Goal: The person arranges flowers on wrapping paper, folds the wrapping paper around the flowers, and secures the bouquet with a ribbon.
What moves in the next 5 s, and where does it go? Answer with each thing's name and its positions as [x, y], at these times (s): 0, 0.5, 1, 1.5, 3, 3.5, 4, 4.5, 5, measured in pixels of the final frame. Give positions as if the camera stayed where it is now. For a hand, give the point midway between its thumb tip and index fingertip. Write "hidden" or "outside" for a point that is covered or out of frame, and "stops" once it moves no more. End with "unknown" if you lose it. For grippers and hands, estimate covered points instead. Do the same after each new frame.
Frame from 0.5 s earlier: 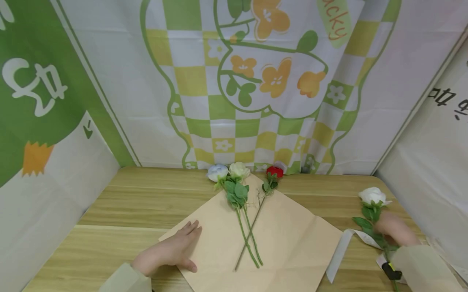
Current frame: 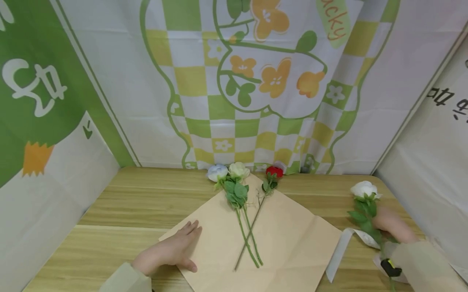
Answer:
white rose with green stem: hidden hidden [298, 176] [274, 174] [255, 186] stops

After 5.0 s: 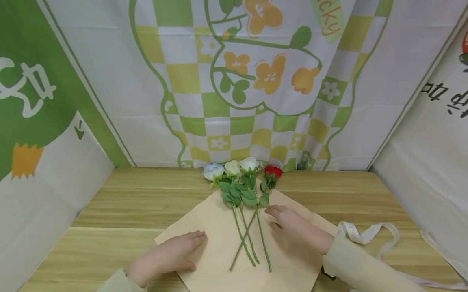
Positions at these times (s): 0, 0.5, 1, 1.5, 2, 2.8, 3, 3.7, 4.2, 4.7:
left hand: [195, 250] [213, 275] [212, 280] [211, 281] [208, 274] [194, 252] [194, 250] [196, 252] [195, 251] [209, 255]
right hand: [261, 215] [268, 256] [273, 280] [275, 284] [276, 280] [277, 251] [278, 248] [276, 244] [273, 240] [265, 258]

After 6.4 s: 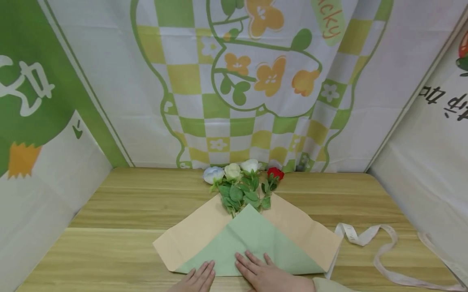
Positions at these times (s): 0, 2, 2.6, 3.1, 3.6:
left hand: [208, 284] [224, 282] stops
right hand: [232, 273] [259, 277] [290, 278] unknown

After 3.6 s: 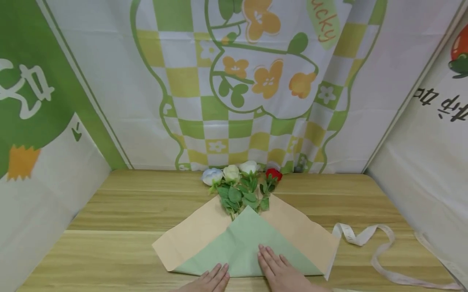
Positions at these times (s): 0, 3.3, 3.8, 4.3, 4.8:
right hand: [249, 269] [269, 278] [294, 277] [302, 270] [252, 261]

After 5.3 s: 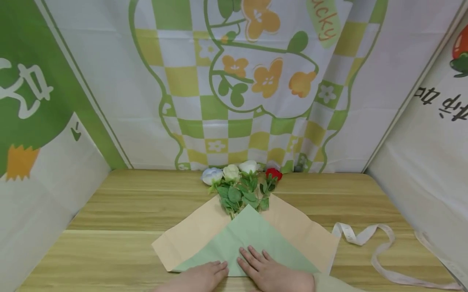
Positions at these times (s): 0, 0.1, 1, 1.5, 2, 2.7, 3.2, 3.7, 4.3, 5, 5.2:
peach and green wrapping paper: [247, 238] [247, 239] [247, 238] [248, 238] [248, 237] [256, 236] [260, 235] stops
left hand: [221, 281] [220, 281] [215, 275] [218, 273] [211, 270] [225, 254] [237, 259] [244, 262] [245, 253] [240, 265] [240, 265]
right hand: [235, 273] [235, 272] [233, 269] [233, 268] [242, 268] [243, 268] [243, 268] [244, 269] [243, 269] [252, 251] [253, 254]

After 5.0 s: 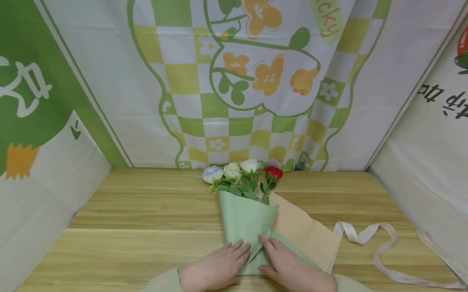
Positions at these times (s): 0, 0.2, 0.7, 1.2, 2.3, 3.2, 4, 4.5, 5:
left hand: [240, 264] [241, 264] [239, 266] [229, 277] [226, 278] [226, 255] [224, 232] [222, 216] [219, 206]
right hand: [253, 250] [254, 253] [247, 260] unknown

